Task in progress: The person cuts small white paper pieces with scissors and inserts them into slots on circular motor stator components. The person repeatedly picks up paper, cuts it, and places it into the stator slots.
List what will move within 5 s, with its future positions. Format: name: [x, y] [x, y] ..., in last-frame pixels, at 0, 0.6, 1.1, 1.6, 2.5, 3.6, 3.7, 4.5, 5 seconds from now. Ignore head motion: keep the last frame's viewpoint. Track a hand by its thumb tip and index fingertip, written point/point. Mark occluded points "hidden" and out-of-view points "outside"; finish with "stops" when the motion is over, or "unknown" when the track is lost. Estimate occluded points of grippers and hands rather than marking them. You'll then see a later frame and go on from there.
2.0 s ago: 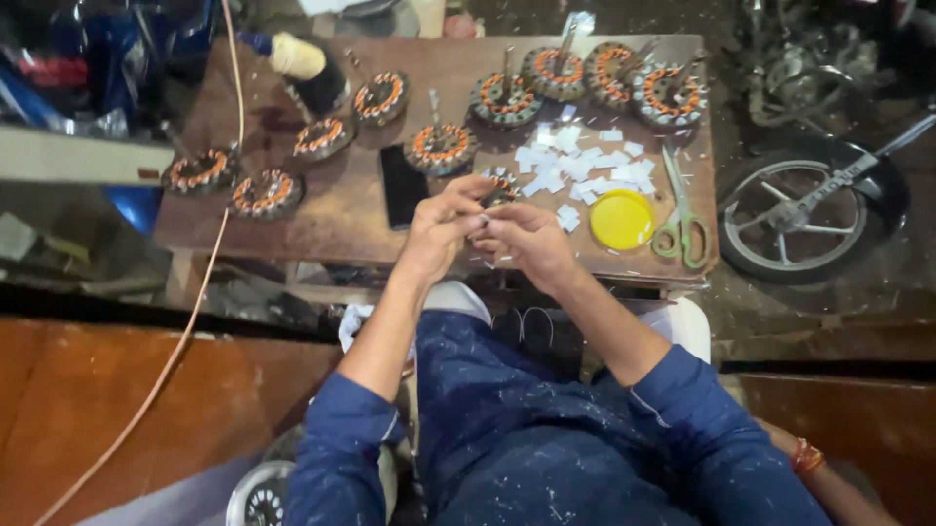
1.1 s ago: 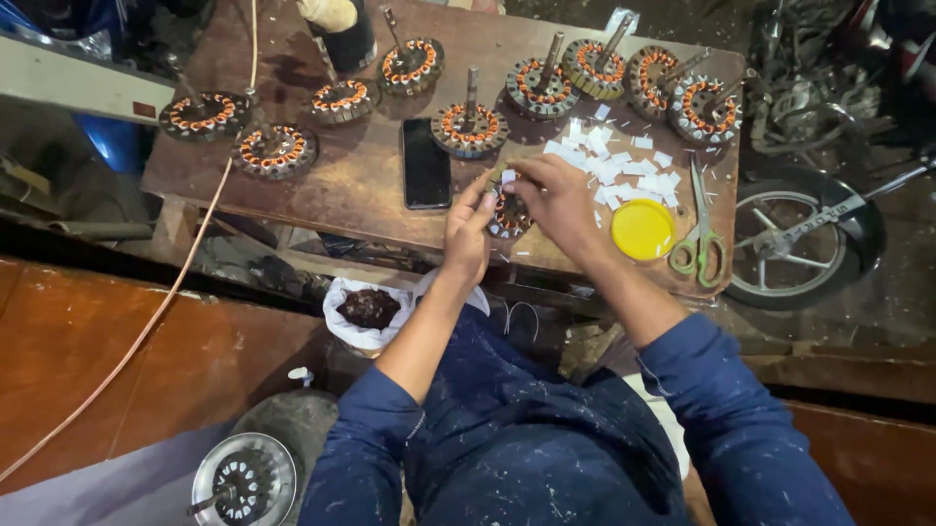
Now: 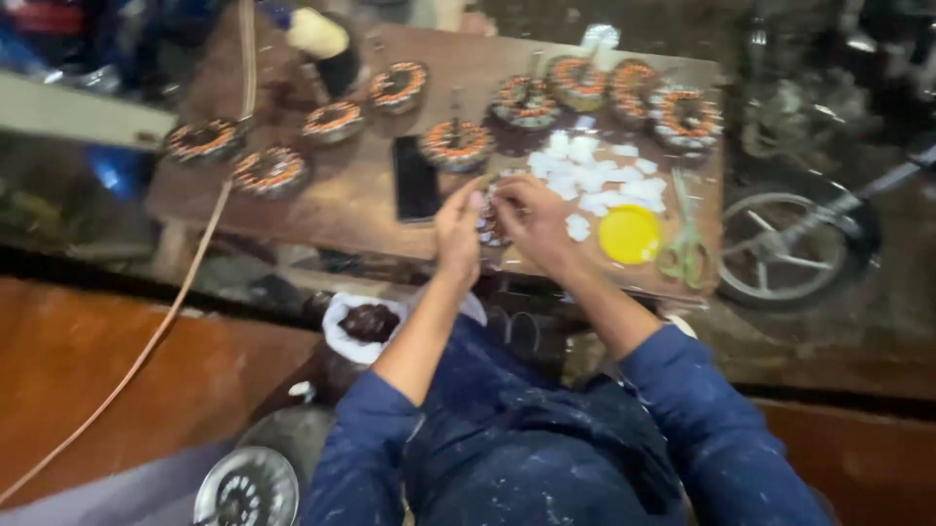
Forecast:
copper-wound stator with white paper inserts: [493, 216] [502, 220] [506, 208] [498, 226] [407, 180] [480, 61] stops
left hand: [471, 196]/[479, 182] [485, 196]/[496, 180] [491, 191]/[502, 170] [480, 201]/[482, 181] [359, 153]/[365, 156] [445, 16]/outside [436, 86]/[412, 61] [475, 209]/[451, 177] [467, 145]/[466, 127]
right hand: [493, 203]/[494, 195] [509, 192]/[511, 186] [511, 202]/[510, 188] [521, 218]/[522, 188] [587, 233]/[606, 211] [586, 246]/[599, 231] [585, 245]/[596, 228] [584, 226]/[595, 212] [584, 227]/[593, 214]

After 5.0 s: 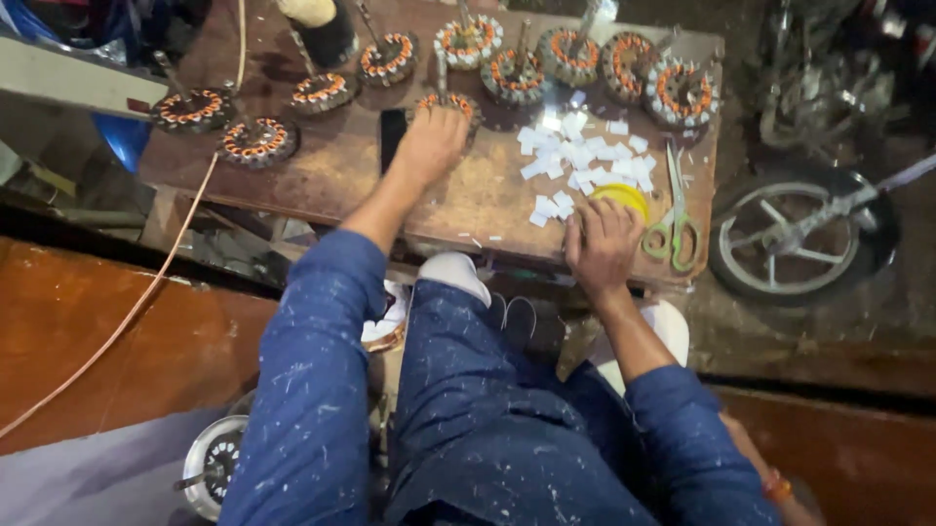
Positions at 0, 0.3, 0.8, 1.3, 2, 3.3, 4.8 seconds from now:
copper-wound stator with shaft: [449, 113] [479, 144] [481, 187] [481, 204] [481, 204] [481, 204] [485, 216]
green-handled scissors: [677, 216] [677, 216] [677, 216] [674, 199] [515, 233] [486, 159] [486, 159]
small white paper piece: hidden hidden hidden [479, 162] [489, 181] [481, 174] hidden
left hand: [457, 129]/[455, 110] [465, 154]/[452, 137] [479, 193]/[452, 153] [472, 174]/[471, 157] [487, 184]/[488, 171] [472, 175]/[475, 164] [475, 187]/[487, 177]
right hand: [571, 214]/[580, 201] [557, 212]/[557, 195] [536, 200]/[535, 191] [649, 229]/[672, 211] [492, 290]/[514, 218] [476, 192]/[478, 176] [483, 190]/[482, 179]

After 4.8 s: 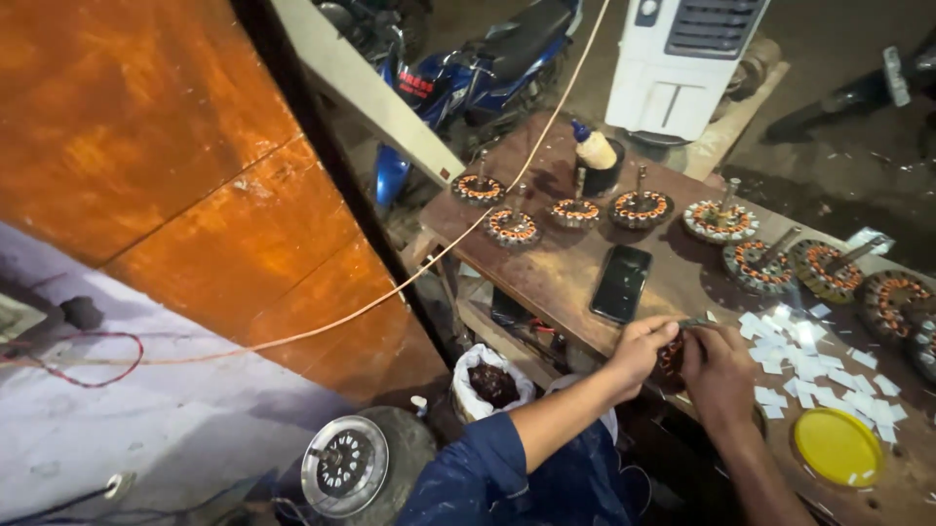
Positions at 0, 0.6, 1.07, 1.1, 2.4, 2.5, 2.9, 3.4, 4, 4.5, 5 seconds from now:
copper-wound stator with shaft: [674, 355] [710, 386] [707, 385] [707, 385] [675, 304] [680, 300] stops
green-handled scissors: [766, 324] [766, 324] [766, 324] [766, 324] [766, 324] [766, 324] [766, 324] [790, 368] [781, 352] [791, 416] [810, 429]
small white paper piece: hidden hidden hidden hidden hidden hidden [703, 388] [706, 389] [690, 377] [686, 367] [705, 387]
left hand: [674, 324]/[688, 320] [696, 396]/[710, 373] [699, 395]/[713, 376] [699, 395]/[713, 377] [674, 283]/[671, 276] [676, 285]/[660, 255] [684, 324]/[689, 318] [706, 394]/[705, 367] [694, 374]/[685, 354] [681, 371]/[686, 362] [695, 389]/[700, 379]
right hand: [689, 333]/[692, 323] [724, 401]/[734, 378] [719, 400]/[729, 378] [720, 400]/[729, 379] [768, 364]/[781, 363] [770, 352]/[782, 351] [718, 356]/[720, 352] [750, 381]/[748, 370] [717, 382]/[742, 370] [714, 458]/[740, 410] [656, 463]/[709, 404]

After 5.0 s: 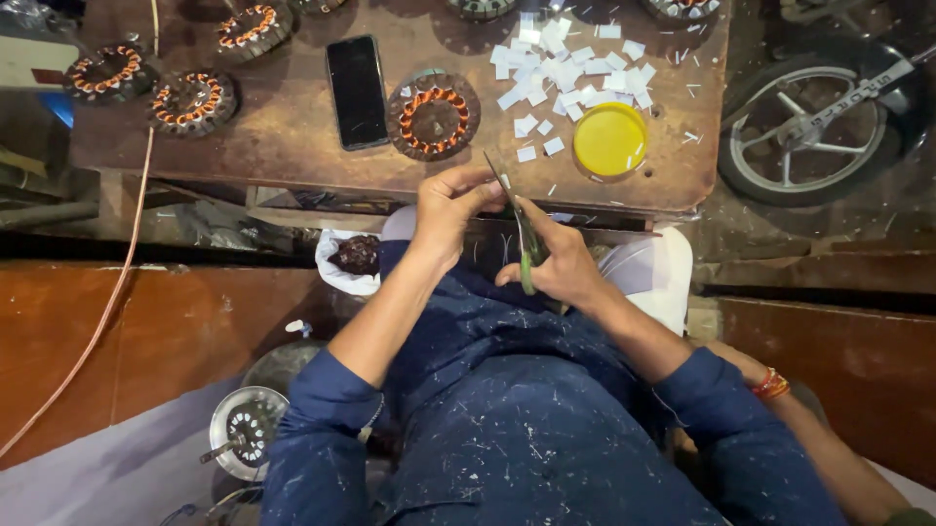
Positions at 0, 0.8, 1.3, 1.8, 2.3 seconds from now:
green-handled scissors: [519, 229] [582, 217] [547, 229] [558, 230] [624, 199]
small white paper piece: [502, 181] [485, 138] stops
left hand: [496, 188]/[497, 173] [514, 210]/[527, 184] [507, 180]/[510, 167] [511, 175]/[514, 162] [564, 136]/[556, 125]
right hand: [496, 282]/[513, 195] [541, 247]/[572, 196] [510, 280]/[530, 206] [515, 254]/[534, 200] [566, 232]/[598, 188]

